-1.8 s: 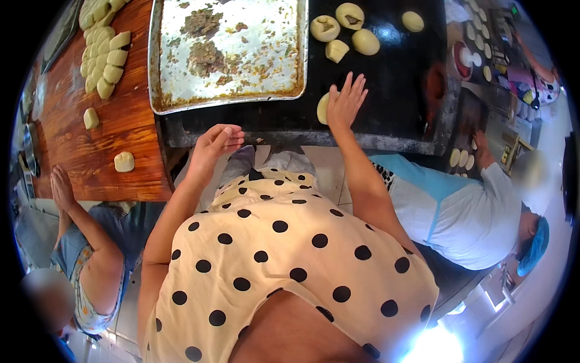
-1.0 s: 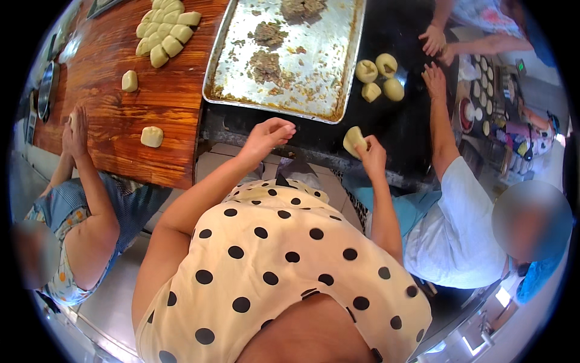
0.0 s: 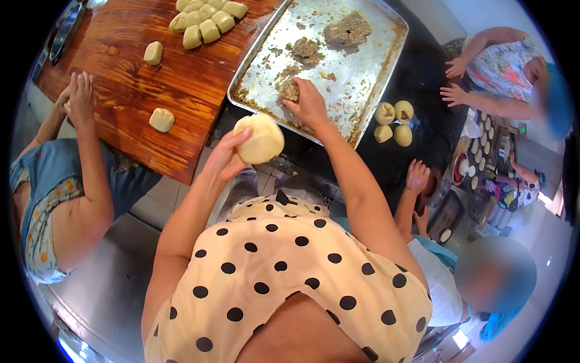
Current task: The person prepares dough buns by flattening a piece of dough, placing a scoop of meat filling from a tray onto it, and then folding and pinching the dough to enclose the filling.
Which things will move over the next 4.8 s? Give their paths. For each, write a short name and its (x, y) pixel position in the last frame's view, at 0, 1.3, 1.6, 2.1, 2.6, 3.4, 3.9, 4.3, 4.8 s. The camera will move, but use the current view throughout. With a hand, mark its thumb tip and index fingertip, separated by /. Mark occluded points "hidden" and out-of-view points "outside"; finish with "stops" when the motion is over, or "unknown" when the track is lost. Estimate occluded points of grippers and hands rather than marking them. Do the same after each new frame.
flattened dough round made into a bun: (259, 139) (337, 115) (337, 117) (334, 119) (344, 116) (338, 120) (339, 115) (349, 129) (345, 118)
crumbly clump of meat filling: (289, 90) (340, 119) (339, 121) (336, 119) (343, 115) (340, 114) (338, 114) (342, 114) (347, 114)
left hand: (247, 126)/(260, 121) (342, 109)/(339, 100) (342, 112)/(340, 104) (334, 87)/(337, 107) (342, 88)/(350, 98) (347, 84)/(347, 104) (337, 87)/(345, 102) (361, 98)/(355, 111) (356, 95)/(356, 102)
right hand: (286, 101)/(297, 78) (358, 106)/(349, 96) (356, 108)/(350, 100) (357, 103)/(339, 97) (360, 100)/(354, 94) (361, 108)/(353, 97) (372, 112)/(353, 93) (376, 118)/(361, 104) (387, 117)/(367, 91)

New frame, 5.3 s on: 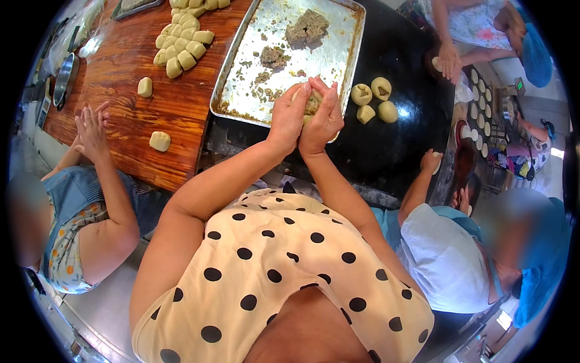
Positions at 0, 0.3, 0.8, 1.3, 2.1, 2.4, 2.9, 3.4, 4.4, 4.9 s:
flattened dough round made into a bun: (310, 105) (310, 102) (331, 113) (346, 141) (364, 160) (351, 154) (356, 168) (361, 166) (344, 135) (406, 105)
crumbly clump of meat filling: (312, 103) (313, 98) (333, 110) (349, 146) (370, 164) (360, 157) hidden hidden hidden hidden
left hand: (306, 85)/(315, 86) (305, 72)/(305, 74) (336, 110)/(345, 102) (354, 139)/(359, 122) (378, 146)/(376, 107) (343, 108)/(370, 121) (362, 115)/(387, 132) (378, 95)/(396, 127) (343, 108)/(352, 116) (325, 111)/(331, 120)
right hand: (331, 91)/(312, 82) (293, 115)/(322, 78) (304, 133)/(349, 90) (322, 148)/(352, 116) (347, 155)/(368, 144) (354, 151)/(358, 151) (373, 164)/(381, 150) (375, 167)/(378, 152) (360, 122)/(356, 121) (390, 108)/(405, 101)

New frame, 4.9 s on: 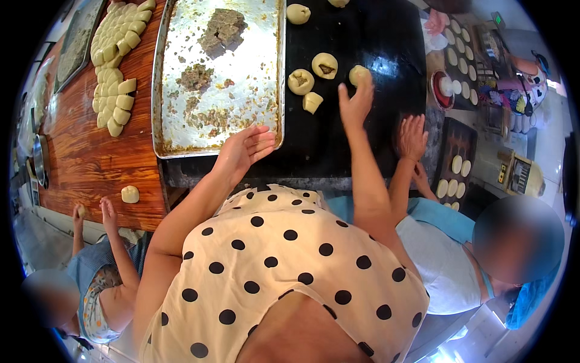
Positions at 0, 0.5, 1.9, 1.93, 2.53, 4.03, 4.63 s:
wedge-shaped dough piece made into a bun: (312, 103) (312, 112) (313, 149) (313, 150) (312, 146) (212, 139) (192, 144)
left hand: (253, 125)/(267, 129) (248, 141)/(259, 143) (222, 154)/(234, 153) (220, 155)/(232, 154) (221, 173)/(232, 171) (208, 129)/(224, 122) (191, 145)/(201, 137)
right hand: (340, 86)/(356, 74) (307, 119)/(318, 104) (315, 119)/(333, 109) (316, 118)/(334, 109) (305, 128)/(324, 114) (251, 63)/(263, 45) (229, 48)/(244, 32)

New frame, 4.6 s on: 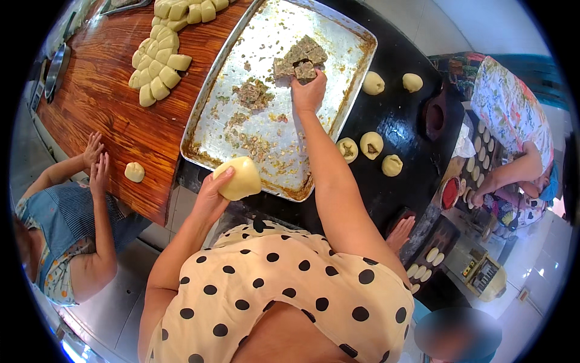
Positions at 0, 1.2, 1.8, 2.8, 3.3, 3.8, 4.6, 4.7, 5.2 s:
wedge-shaped dough piece made into a bun: (237, 179) (290, 185) (296, 202) (251, 256) (245, 263) (264, 279) (271, 232) (272, 219) (267, 204)
chunk of meat filling: (305, 73) (287, 208) (297, 234) (233, 293) (229, 299) (243, 293) (273, 278) (280, 256) (276, 261)
left hand: (228, 170)/(238, 163) (282, 171)/(297, 167) (298, 190)/(306, 183) (243, 239)/(258, 235) (245, 248)/(271, 245) (255, 271)/(276, 262) (241, 201)/(287, 204) (257, 196)/(276, 186) (277, 176)/(287, 184)
right hand: (295, 79)/(316, 72) (321, 178)/(306, 165) (325, 203)/(329, 179) (264, 266)/(261, 243) (259, 277)/(250, 247) (273, 290)/(271, 268) (312, 234)/(290, 215) (275, 217)/(274, 206) (293, 193)/(277, 175)

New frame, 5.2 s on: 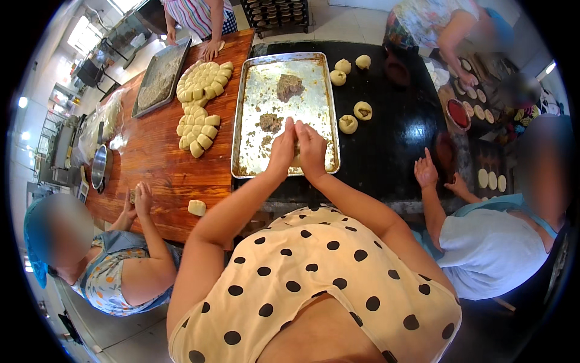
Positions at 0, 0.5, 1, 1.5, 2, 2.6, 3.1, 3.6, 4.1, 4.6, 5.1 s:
wedge-shaped dough piece made into a bun: (296, 150) (294, 138) (292, 142) (307, 149) (303, 156) (298, 149) (286, 155) (288, 163) (292, 165) (295, 168) (304, 153)
chunk of meat filling: (303, 144) (302, 144) (301, 143) (304, 152) (313, 160) (312, 146) (303, 148) (306, 156) hidden hidden hidden
left hand: (288, 119)/(305, 137) (294, 121)/(301, 121) (295, 132)/(306, 129) (304, 144)/(312, 135) (313, 145)/(320, 136) (293, 125)/(318, 134) (278, 126)/(305, 128) (282, 125)/(311, 130) (298, 135)/(318, 130) (293, 130)/(319, 137) (297, 129)/(314, 131)
right hand: (303, 124)/(293, 128) (301, 121)/(305, 103) (289, 162)/(304, 107) (289, 170)/(302, 121) (297, 160)/(303, 132) (294, 146)/(301, 124) (286, 149)/(289, 137) (282, 164)/(288, 147) (289, 161)/(301, 156) (291, 167)/(297, 145) (316, 145)/(317, 121)

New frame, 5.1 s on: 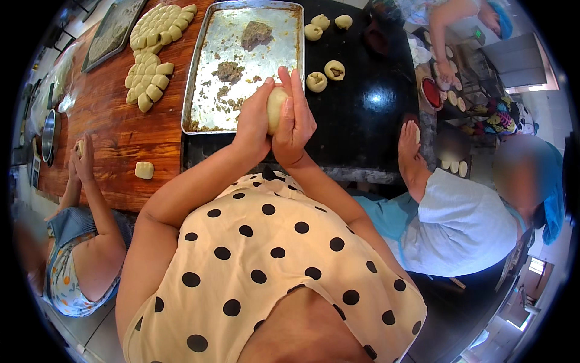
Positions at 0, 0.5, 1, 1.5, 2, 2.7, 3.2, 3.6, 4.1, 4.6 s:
wedge-shaped dough piece made into a bun: (278, 110) (287, 104) (286, 106) (288, 115) (299, 118) (365, 94) (370, 86) (370, 86) (370, 86) hidden
small squarish dough piece: (144, 170) (144, 170) (144, 170) (144, 170) (144, 170) (144, 170) (156, 173) (275, 141) (322, 142) (314, 148)
left hand: (265, 80)/(284, 84) (276, 82)/(291, 84) (282, 74)/(298, 97) (284, 95)/(297, 105) (292, 104)/(309, 106) (178, 139)/(178, 137) (159, 168)/(152, 168) (270, 152)/(268, 139) (310, 141)/(314, 138) (305, 155)/(311, 146)
right hand: (290, 100)/(295, 72) (287, 92)/(284, 82) (268, 110)/(280, 79) (280, 115)/(287, 98) (289, 112)/(294, 100) (378, 86)/(381, 88) (293, 114)/(291, 107) (272, 142)/(272, 135) (319, 151)/(322, 130) (317, 126)/(325, 118)

